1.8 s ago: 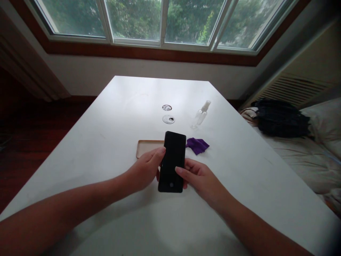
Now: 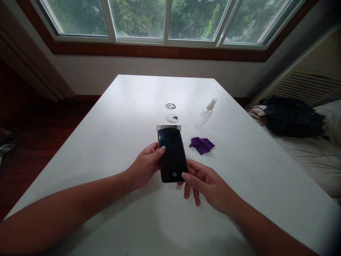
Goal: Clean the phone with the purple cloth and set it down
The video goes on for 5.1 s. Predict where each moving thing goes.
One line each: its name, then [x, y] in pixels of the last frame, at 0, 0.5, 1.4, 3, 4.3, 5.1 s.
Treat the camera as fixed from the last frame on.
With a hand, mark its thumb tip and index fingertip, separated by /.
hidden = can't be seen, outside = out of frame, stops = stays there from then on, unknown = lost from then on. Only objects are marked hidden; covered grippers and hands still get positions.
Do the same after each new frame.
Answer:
black smartphone: [172, 154] [166, 171] [172, 146] [159, 142] stops
purple cloth: [202, 145] [202, 145] [202, 145] [195, 167] [182, 197] [183, 190]
left hand: [170, 147]/[170, 148] [160, 135]/[160, 140] [174, 160]/[167, 163] [173, 155]/[175, 155] [176, 214]/[179, 215] [168, 191]/[170, 194]
right hand: [183, 173]/[174, 160] [180, 181]/[171, 164] [193, 157]/[191, 147] [203, 171]/[202, 154] [200, 214]/[190, 217] [193, 198]/[187, 197]

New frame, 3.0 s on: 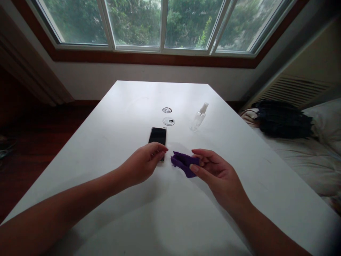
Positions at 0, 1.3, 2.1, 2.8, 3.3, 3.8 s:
purple cloth: [185, 164] [174, 191] [176, 185] [172, 161] [174, 152] [173, 152]
left hand: [166, 153]/[168, 154] [169, 205]/[171, 207] [162, 186]/[164, 189] [159, 156]/[161, 149] [158, 163]/[160, 151] [156, 163]/[159, 151]
right hand: [190, 165]/[190, 151] [190, 205]/[181, 208] [184, 191]/[178, 190] [177, 166]/[175, 155] [169, 172]/[168, 152] unknown

